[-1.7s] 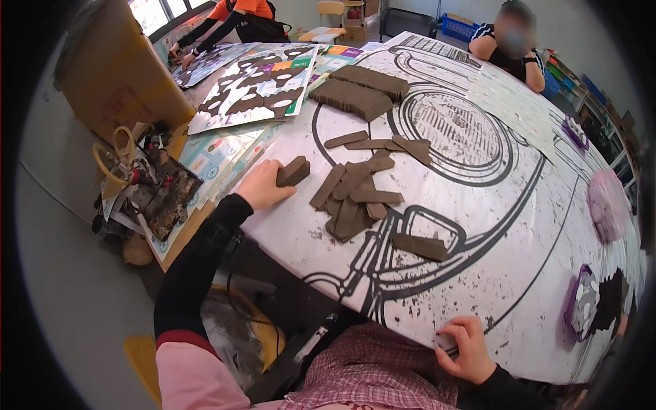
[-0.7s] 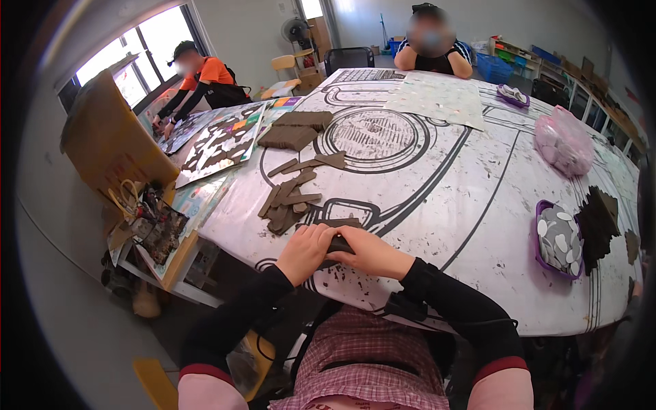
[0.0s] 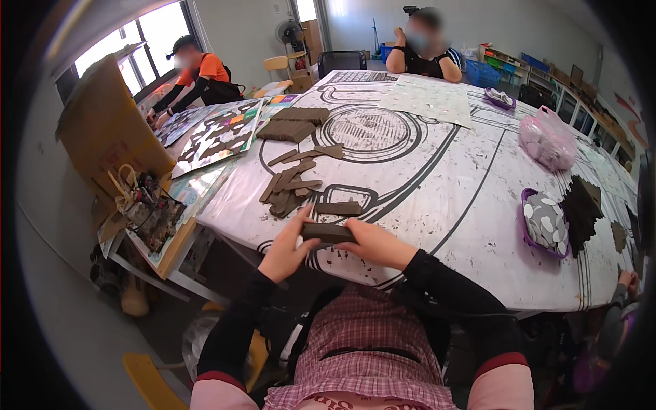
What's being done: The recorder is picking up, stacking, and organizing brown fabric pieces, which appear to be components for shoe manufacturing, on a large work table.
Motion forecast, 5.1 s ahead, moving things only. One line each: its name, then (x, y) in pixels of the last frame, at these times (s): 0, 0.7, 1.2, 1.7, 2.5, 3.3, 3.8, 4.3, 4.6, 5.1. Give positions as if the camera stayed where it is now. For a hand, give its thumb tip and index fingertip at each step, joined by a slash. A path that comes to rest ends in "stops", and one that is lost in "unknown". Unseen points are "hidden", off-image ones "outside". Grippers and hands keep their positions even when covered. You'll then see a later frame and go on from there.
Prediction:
stack of brown fabric strips: (328, 233) (257, 284) (195, 263) (216, 253) (197, 247) (192, 238) (227, 268) (336, 242) (399, 195) (448, 178)
left hand: (316, 241)/(311, 209) (256, 283)/(279, 287) (206, 264)/(194, 264) (220, 260)/(208, 254) (209, 251)/(200, 251) (202, 248)/(180, 244) (246, 282)/(235, 273) (329, 253)/(342, 259) (399, 203)/(406, 209) (438, 192)/(425, 164)
right hand: (339, 249)/(347, 230) (280, 307)/(271, 316) (325, 344)/(316, 337) outside outside (359, 386)/(383, 386) (340, 376)/(368, 381) (391, 253)/(397, 270) (426, 194)/(418, 206) (450, 187)/(451, 177)

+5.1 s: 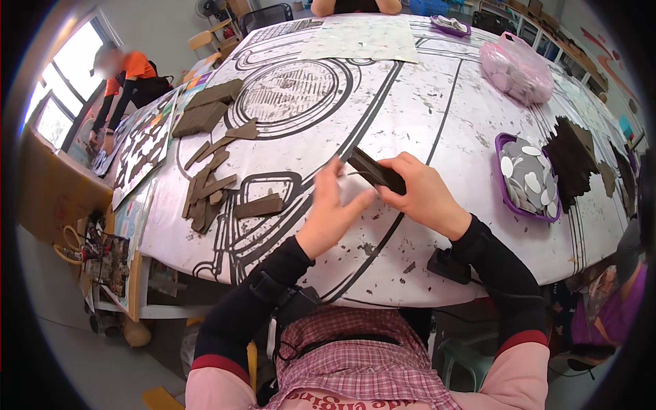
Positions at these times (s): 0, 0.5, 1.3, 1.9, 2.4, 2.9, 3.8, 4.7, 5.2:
stack of brown fabric strips: (377, 172) (384, 171) (386, 168) (388, 176) (333, 229) (352, 190) (214, 106) hidden hidden
left hand: (364, 195)/(338, 154) (366, 156)/(374, 150) (380, 178)/(376, 134) (373, 188)/(377, 165) (335, 216)/(343, 225) (326, 185)/(343, 182) (217, 101)/(213, 96) unknown
right hand: (382, 187)/(382, 167) (402, 190)/(403, 168) (389, 188)/(406, 143) (402, 187)/(397, 163) (383, 218)/(359, 205) (393, 206)/(379, 194) (369, 216)/(356, 174) (367, 207)/(350, 166) (364, 211)/(347, 171)

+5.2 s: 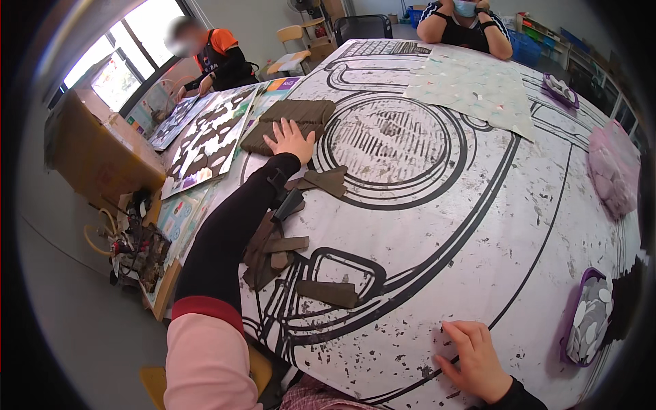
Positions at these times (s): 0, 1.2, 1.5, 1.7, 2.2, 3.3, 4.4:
left hand: (309, 135)/(288, 125) (316, 110)/(293, 106) (346, 119)/(342, 113) (342, 116)/(329, 112) (342, 106)/(337, 103) (331, 106)/(320, 97) (352, 284)/(348, 259)
right hand: (442, 360)/(446, 326) (449, 345)/(453, 311) (450, 351)/(456, 317) (448, 352)/(454, 317) (457, 342)/(464, 305) unknown

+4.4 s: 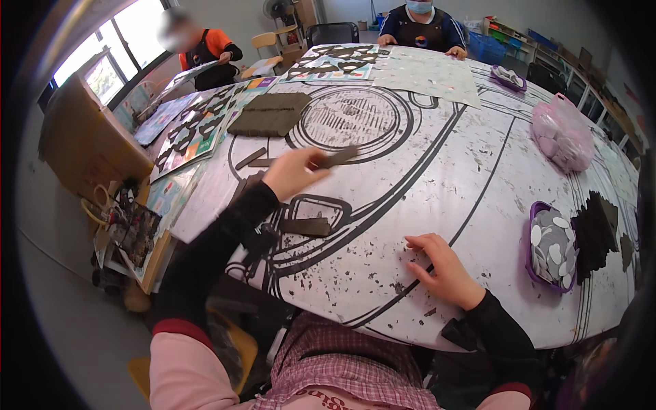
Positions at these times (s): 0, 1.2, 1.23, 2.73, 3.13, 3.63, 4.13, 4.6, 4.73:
bundle of brown fabric strips: (337, 158) (433, 221) (433, 224) (406, 245) (393, 255) (394, 259) (401, 257) stops
small stack of brown fabric strips: (304, 227) (304, 227) (304, 227) (288, 206) (370, 236) hidden hidden hidden hidden
brown fabric strip: hidden (307, 164) (320, 172) hidden hidden hidden hidden hidden hidden
brown fabric strip: hidden hidden hidden hidden hidden (259, 209) (336, 212) (405, 258) hidden
left hand: (328, 178)/(324, 164) (289, 178)/(289, 174) (305, 187)/(304, 184) (281, 221)/(279, 207) (353, 269)/(349, 241) (261, 212)/(260, 202) (315, 231)/(320, 219) (377, 293)/(392, 286) (355, 278)/(376, 272)
right hand: (414, 267)/(411, 239) (425, 228)/(411, 231) (423, 231)/(411, 233) (397, 239)/(383, 240) (385, 256)/(374, 254) (396, 248)/(385, 239) (405, 236)/(381, 240) (393, 247)/(378, 244) (401, 243)/(387, 240)

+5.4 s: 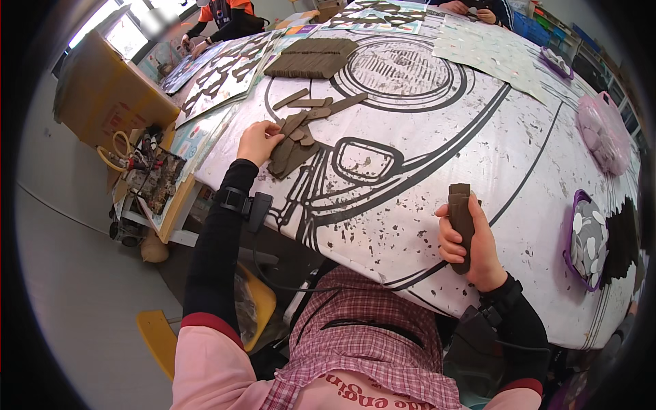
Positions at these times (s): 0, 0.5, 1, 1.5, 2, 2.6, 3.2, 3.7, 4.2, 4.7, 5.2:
bundle of brown fabric strips: (460, 225) (461, 229) (458, 230) (459, 214) (464, 220) (465, 224) (465, 220) (465, 216) (470, 206) (478, 202) (478, 202)
thick stack of brown fabric strips: (291, 159) (291, 159) (291, 159) (291, 159) (291, 159) (293, 158) (295, 159) (391, 209) (434, 190) (433, 206) (429, 205)
few brown fabric strips: (291, 125) (296, 141) (295, 144) (408, 157) (458, 232) hidden hidden hidden hidden hidden hidden
left hand: (278, 137)/(275, 132) (285, 157)/(272, 154) (285, 153)/(274, 149) (385, 171)/(379, 155) (448, 249)/(458, 222) (288, 177)/(274, 160) (290, 180)/(285, 162) (357, 197)/(371, 192) (441, 197)/(451, 183) (440, 214)/(443, 200) (435, 211)/(441, 203)
right hand: (474, 193)/(439, 216) (474, 195)/(440, 218) (471, 197)/(437, 219) (474, 190)/(441, 194) (467, 202)/(448, 208) (477, 195)/(446, 207) unknown

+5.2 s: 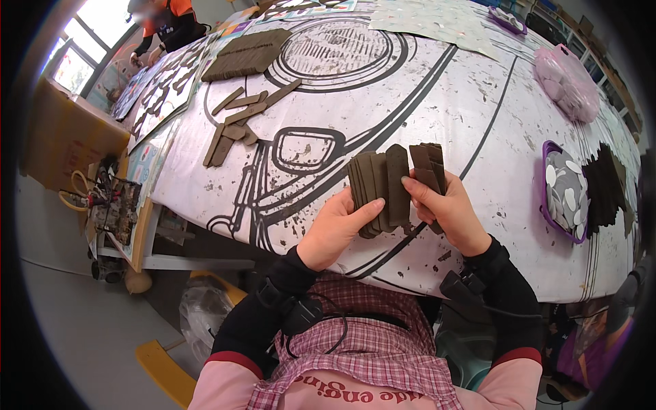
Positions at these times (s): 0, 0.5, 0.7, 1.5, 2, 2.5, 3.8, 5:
bundle of brown fabric strips: (430, 179) (437, 176) (439, 174) (445, 171) (436, 178) (440, 176) (428, 191) (428, 196)

